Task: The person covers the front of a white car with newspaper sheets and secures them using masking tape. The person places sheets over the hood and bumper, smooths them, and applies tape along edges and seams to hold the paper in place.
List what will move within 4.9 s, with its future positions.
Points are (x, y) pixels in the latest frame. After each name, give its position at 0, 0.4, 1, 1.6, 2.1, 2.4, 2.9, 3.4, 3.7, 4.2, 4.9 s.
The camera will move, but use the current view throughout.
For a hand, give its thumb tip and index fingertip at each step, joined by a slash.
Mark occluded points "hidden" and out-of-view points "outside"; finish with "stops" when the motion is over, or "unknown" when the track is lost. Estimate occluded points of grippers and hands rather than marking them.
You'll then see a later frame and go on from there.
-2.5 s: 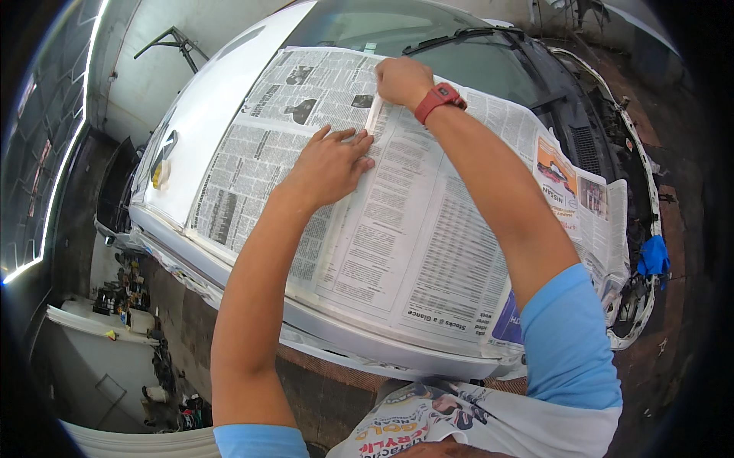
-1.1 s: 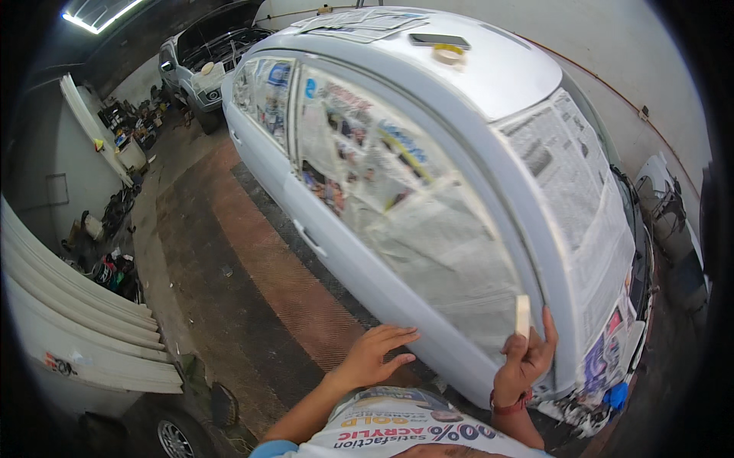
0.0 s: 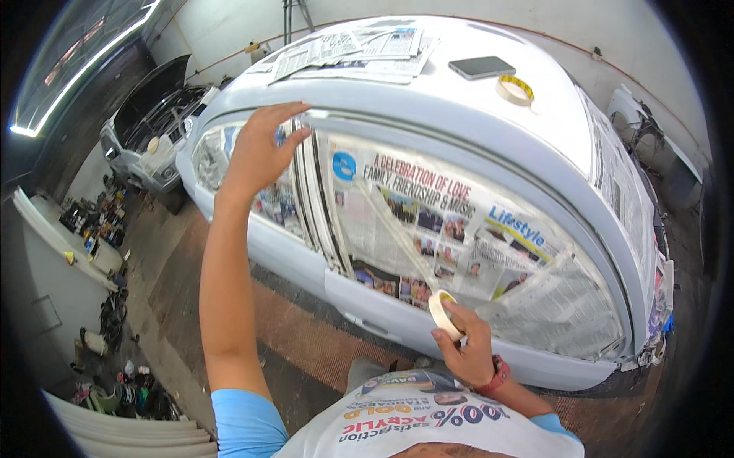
masking tape roll: (445, 314) (472, 244) (399, 38) (394, 30) (390, 22) (387, 18) outside hidden hidden hidden hidden
newspaper sheet with blue and yellow STAR masthead: (376, 45) (376, 45) (352, 44) (353, 48) (346, 52) (337, 38) (325, 14) hidden outside outside (623, 441)
folded tabloid newspaper with bold headlines: (315, 52) (316, 49) (328, 29) (311, 22) (317, 26) (320, 21) (309, 34) (401, 32) (402, 47) hidden hidden
left hand: (302, 133)/(303, 107) (345, 63)/(332, 44) (316, 30)/(317, 29) (287, 16)/(291, 15) (294, 21)/(298, 19) (299, 20)/(302, 18) (308, 16)/(311, 12) (381, 44)/(381, 41) (392, 37)/(411, 6) (472, 452)/(518, 448) (608, 446)/(600, 447)
right hand: (433, 334)/(442, 305) (458, 260)/(484, 240) (395, 63)/(385, 50) (391, 44)/(394, 43) (386, 62)/(382, 54) (372, 46)/(376, 40) outside unknown

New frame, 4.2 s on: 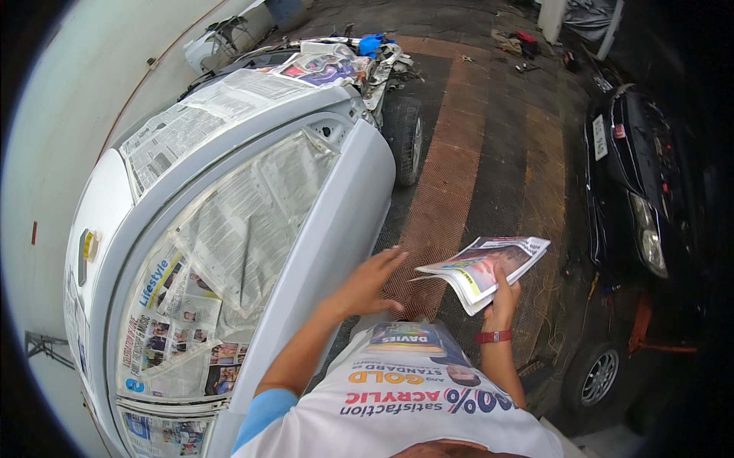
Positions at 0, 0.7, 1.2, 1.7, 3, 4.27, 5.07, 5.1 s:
masking tape roll: hidden (500, 77) (456, 62) (370, 19) hidden (308, 85) (287, 51) (286, 45)
newspaper sheet with blue and yellow STAR masthead: (484, 268) (459, 80) (437, 63) (368, 30) (301, 34) (288, 77) (286, 68) (288, 67)
glossy white and maroon newspaper advert sheet: (484, 268) hidden hidden hidden (302, 43) (322, 71) (282, 81) (282, 81)
left hand: (399, 306)/(403, 253) (462, 107)/(464, 117) (443, 67)/(442, 73) (357, 24)/(363, 37) (240, 79)/(237, 79) (269, 102)/(256, 97) (294, 71)/(277, 95) (292, 70)/(275, 96)
right hand: (497, 264)/(497, 258) (486, 78)/(486, 73) (447, 79)/(442, 70) (366, 27)/(368, 35) (318, 9)/(311, 14) (314, 101)/(299, 96) (284, 60)/(293, 63) (281, 52)/(290, 57)

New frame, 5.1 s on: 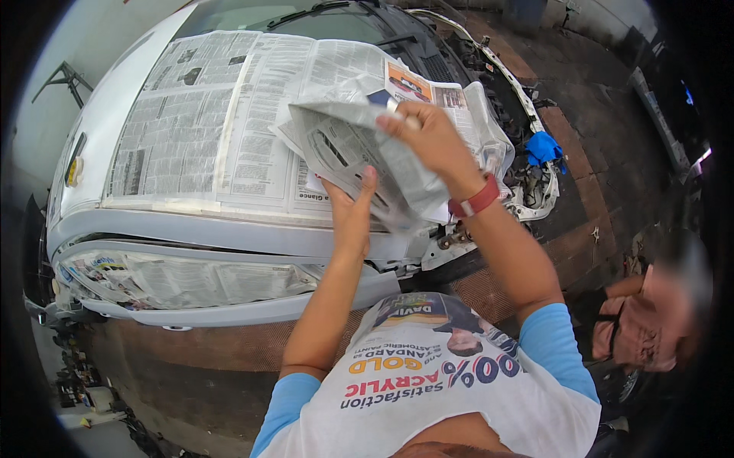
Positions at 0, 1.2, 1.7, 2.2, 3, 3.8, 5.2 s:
newspaper sheet with blue and yellow STAR masthead: (365, 158) (319, 32) (399, 18) (383, 13) (634, 104) (633, 229) (610, 167)
newspaper sheet with 'nation' heading: hidden hidden hidden hidden (312, 25) (398, 150) (390, 148)
newspaper page with dark red picture: hidden (349, 173) (435, 159) (435, 159) (435, 159) hidden hidden
left hand: (366, 169)/(334, 156) (324, 165)/(320, 141) (362, 119)/(324, 96) outside outside (435, 218)/(446, 180) (544, 221)/(540, 140)

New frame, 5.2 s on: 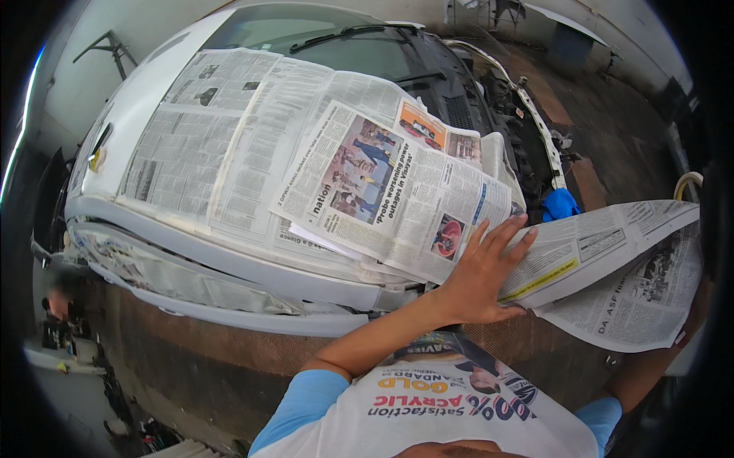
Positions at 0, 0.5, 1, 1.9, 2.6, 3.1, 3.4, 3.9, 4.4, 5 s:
masking tape roll: hidden (691, 190) (677, 139) hidden (419, 67) (410, 79) (430, 83) (424, 93) (297, 48) (267, 60)
newspaper sheet with blue and yellow STAR masthead: (608, 269) (619, 247) (573, 192) outside (348, 27) (330, 45) (332, 51) (334, 53) (329, 43) (325, 49)
left hand: (519, 311)/(531, 227) (532, 253)/(555, 227) (510, 123)/(508, 107) outside (239, 70)/(247, 64) (234, 77)/(239, 68) (245, 79)/(245, 66) (259, 77)/(246, 64) (246, 60)/(240, 53) (236, 58)/(237, 61)

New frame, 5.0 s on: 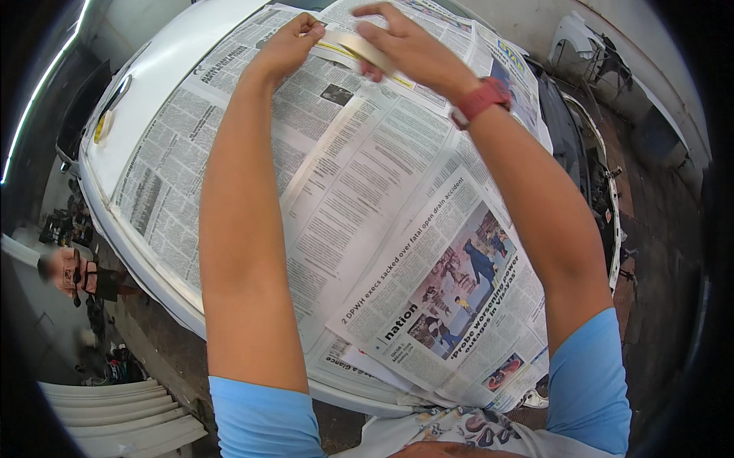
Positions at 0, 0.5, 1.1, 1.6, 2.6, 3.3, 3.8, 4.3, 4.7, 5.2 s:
masking tape roll: (376, 55) hidden hidden (477, 124) (529, 175) (566, 243) (583, 289) (557, 316) (509, 381) outside
left hand: (324, 30)/(323, 34) (308, 46)/(300, 48) (319, 58)/(307, 37) (412, 122)/(402, 97) (487, 189)/(487, 150) (507, 211)/(506, 178) (519, 221)/(516, 192) (549, 314)/(548, 288) (456, 411)/(454, 412) outside
right hand: (356, 36)/(353, 21) (417, 103)/(429, 98) (413, 103)/(414, 97) (466, 97)/(458, 84) (534, 164)/(526, 169) (520, 196)/(521, 193) (595, 283)/(584, 280) (544, 338)/(572, 287) (497, 393)/(498, 370) outside

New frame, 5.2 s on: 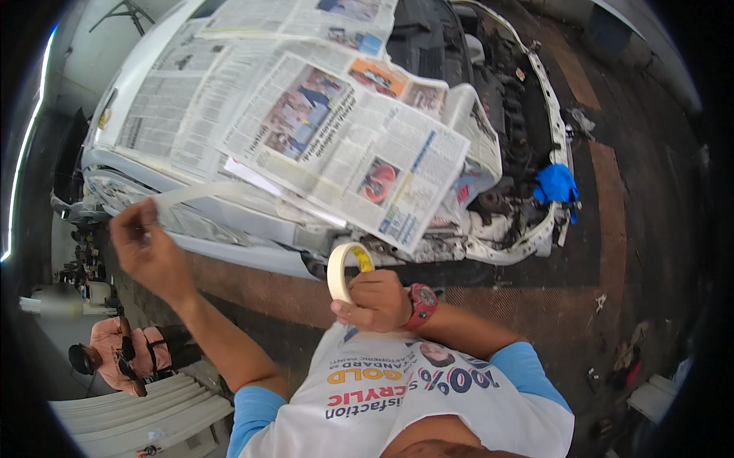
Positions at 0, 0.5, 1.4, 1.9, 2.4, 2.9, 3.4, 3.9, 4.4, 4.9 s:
masking tape roll: (350, 273) (324, 245) (199, 107) (238, 16) outside outside (230, 5) (191, 196) (205, 265) (265, 318)
left hand: (155, 197)/(149, 200) (291, 271)/(287, 252) (140, 181)/(140, 180) (179, 57)/(181, 53) (205, 27)/(209, 23) (207, 35)/(208, 32) (157, 89)/(158, 70) (128, 227)/(137, 209) (198, 262)/(196, 254) (224, 248)/(226, 245)
right hand: (336, 302)/(336, 294) (295, 286)/(301, 241) (183, 114)/(202, 112) (224, 5)/(234, 1) outside outside (219, 31)/(224, 26) (188, 204)/(194, 175) (194, 277)/(198, 244) (250, 319)/(256, 310)

